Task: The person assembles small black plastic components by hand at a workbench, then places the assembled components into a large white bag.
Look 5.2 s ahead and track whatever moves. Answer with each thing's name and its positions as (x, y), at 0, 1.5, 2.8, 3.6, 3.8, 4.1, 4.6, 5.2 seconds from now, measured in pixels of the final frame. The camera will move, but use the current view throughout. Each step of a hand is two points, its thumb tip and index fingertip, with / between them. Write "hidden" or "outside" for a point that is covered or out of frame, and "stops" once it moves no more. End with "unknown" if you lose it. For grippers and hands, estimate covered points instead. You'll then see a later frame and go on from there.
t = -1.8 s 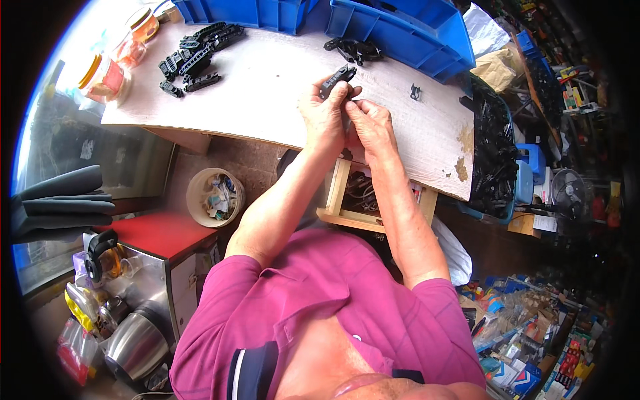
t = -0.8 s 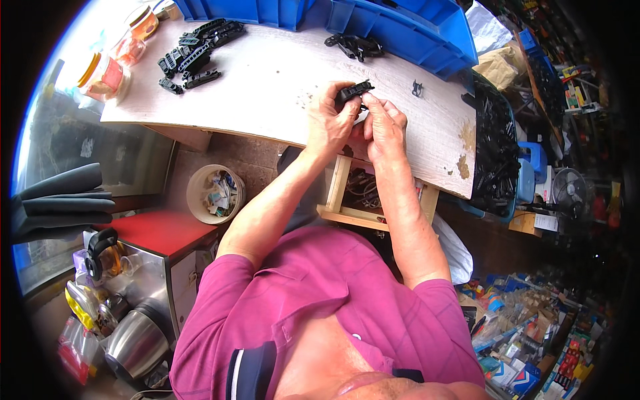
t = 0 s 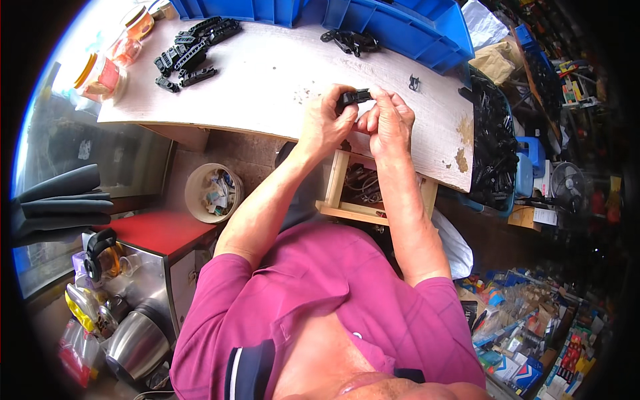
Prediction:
black plastic housing: (354, 97) (336, 97) (334, 87) (347, 100) (339, 100) (344, 99) (335, 69) hidden
small black plastic frame clip: hidden hidden (372, 83) (361, 103) (355, 103) hidden hidden hidden
left hand: (352, 105)/(351, 91) (340, 93)/(339, 93) (338, 93)/(333, 83) (350, 107)/(348, 94) (347, 99)/(344, 94) (339, 94)/(339, 96) (326, 52)/(329, 62) (305, 67)/(305, 60)
right hand: (376, 89)/(373, 94) (378, 92)/(384, 98) (386, 76)/(384, 91) (364, 92)/(361, 103) (359, 93)/(357, 103) (360, 91)/(354, 108) (368, 91)/(356, 111) (395, 95)/(395, 100)

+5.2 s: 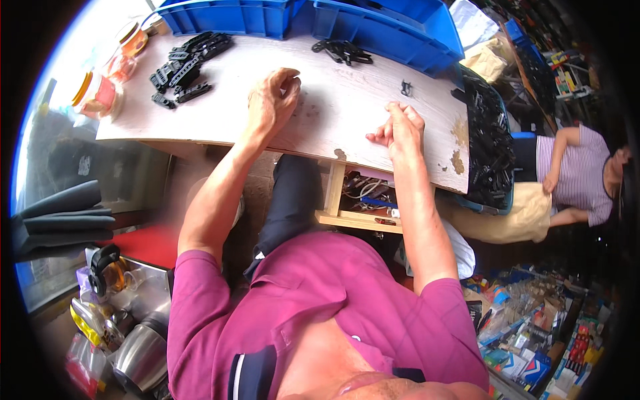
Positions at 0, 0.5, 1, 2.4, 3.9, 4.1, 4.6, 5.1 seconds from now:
black plastic housing: hidden hidden hidden (277, 84) (340, 114) (342, 117) (338, 115) (316, 98)
small black plastic frame clip: (407, 88) (403, 84) (363, 115) (341, 116) (354, 115) (354, 117) hidden hidden
left hand: (297, 79)/(297, 72) (316, 99)/(313, 91) (356, 105)/(357, 97) (276, 94)/(275, 80) (340, 123)/(344, 111) (343, 125)/(347, 113) (345, 109)/(344, 108) (324, 101)/(319, 93)
right hand: (387, 102)/(387, 106) (399, 89)/(402, 92) (369, 103)/(365, 111) (355, 111)/(356, 116) (365, 109)/(366, 113) (362, 112)/(364, 117) (355, 110)/(359, 117) (358, 74)/(363, 80)

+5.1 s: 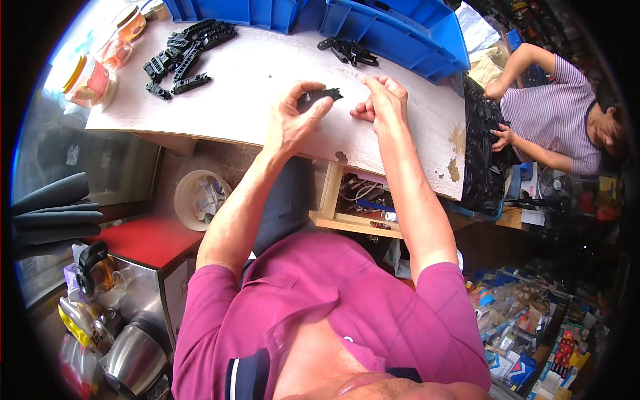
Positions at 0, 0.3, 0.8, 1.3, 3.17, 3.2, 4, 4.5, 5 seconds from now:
black plastic housing: (320, 96) (323, 98) (320, 96) (348, 90) (354, 122) (354, 122) (351, 122) hidden hidden
small black plastic frame clip: hidden (354, 60) (368, 78) (363, 110) (370, 120) (370, 120) (364, 125) hidden hidden
left hand: (329, 100)/(324, 91) (329, 105)/(322, 91) (328, 103)/(321, 89) (352, 95)/(347, 82) (358, 130)/(356, 117) (358, 130)/(356, 117) (355, 116)/(354, 120) outside (222, 84)/(212, 62)
right hand: (364, 75)/(367, 81) (355, 58)/(361, 64) (376, 77)/(374, 84) (378, 101)/(366, 119) (384, 115)/(381, 122) (384, 115)/(381, 122) (372, 113)/(362, 130) (378, 110)/(369, 126) (370, 118)/(366, 125)

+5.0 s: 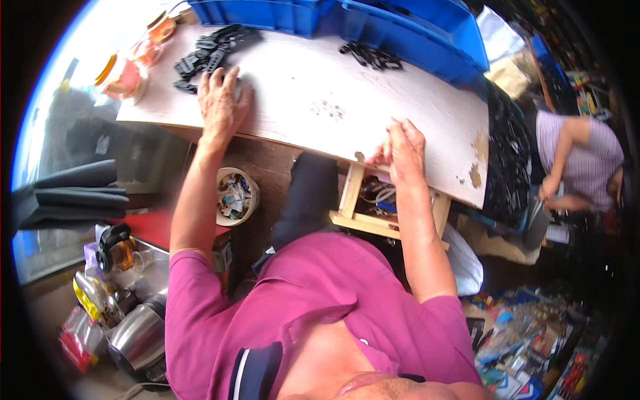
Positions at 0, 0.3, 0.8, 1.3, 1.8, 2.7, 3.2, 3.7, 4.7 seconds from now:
blue plastic bin: (416, 34) (416, 34) (416, 34) (424, 32) (432, 35) (434, 48) (434, 58) stops
wooden drawer: (390, 204) (390, 204) (390, 204) (390, 204) (390, 204) (390, 204) (390, 204) (398, 207) (416, 192)
large white woven bag: (464, 262) (464, 262) (464, 262) (464, 262) (464, 262) (464, 262) (464, 262) (449, 262) (444, 260)
left hand: (249, 85)/(239, 64) (274, 77)/(270, 54) (369, 82)/(370, 59) (385, 29)/(390, 9) (374, 59)/(382, 44) (385, 27)/(381, 5) (379, 21)/outside (380, 241)/(417, 222) (391, 180)/(419, 162)
right hand: (390, 120)/(386, 127) (394, 124)/(391, 131) (409, 136)/(406, 144) (427, 139)/(421, 147) (434, 136)/(427, 137) (447, 144)/(441, 145) (497, 239)/(492, 240) (476, 274)/(473, 281) (460, 280)/(455, 279)

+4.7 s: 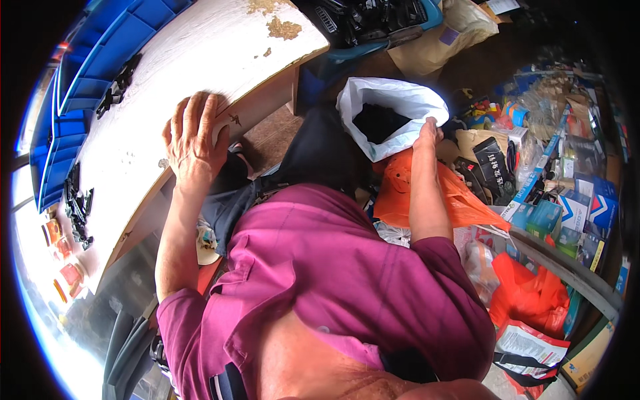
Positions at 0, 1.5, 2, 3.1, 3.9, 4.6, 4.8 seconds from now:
large white woven bag: (390, 116) outside hidden hidden (318, 149) (376, 162) (366, 88)
left hand: (221, 131)/(213, 95) (404, 104)/(405, 81) (392, 87)/(388, 64) (380, 91)/(374, 80) (332, 63)/(347, 57) (376, 62)/(389, 54) (379, 129)/(398, 121)
right hand: (432, 117)/(428, 119) (573, 66)/(528, 1) unknown

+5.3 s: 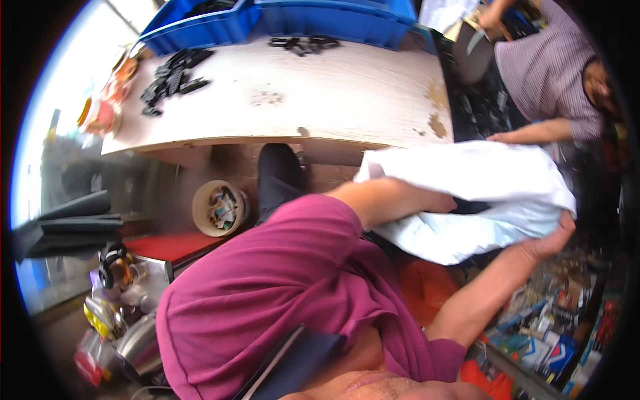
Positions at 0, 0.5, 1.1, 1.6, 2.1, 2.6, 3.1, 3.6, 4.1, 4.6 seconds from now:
large white woven bag: (465, 200) (456, 198) (450, 198) (454, 194) (463, 192) (455, 193) (454, 197) (452, 196) stops
handful of black plastic clips: hidden hidden hidden hidden (442, 192) (457, 110) (391, 64) (383, 66) stops
left hand: (460, 211)/(459, 202) (472, 212)/(469, 200) (451, 225)/(450, 210) (445, 215)/(446, 201) (446, 202)/(455, 188) (405, 83)/(410, 73) (377, 65)/(373, 43) (344, 38)/(349, 32) (328, 43)/(339, 33) (382, 74)/(384, 67)
right hand: (566, 213)/(558, 185) (559, 193)/(549, 164) (548, 190)/(540, 164) (550, 185)/(540, 155) (561, 196)/(554, 169) (555, 208)/(547, 182) (552, 207)/(543, 185) (547, 204)/(539, 183) (546, 204)/(538, 183) (543, 202)/(534, 181)

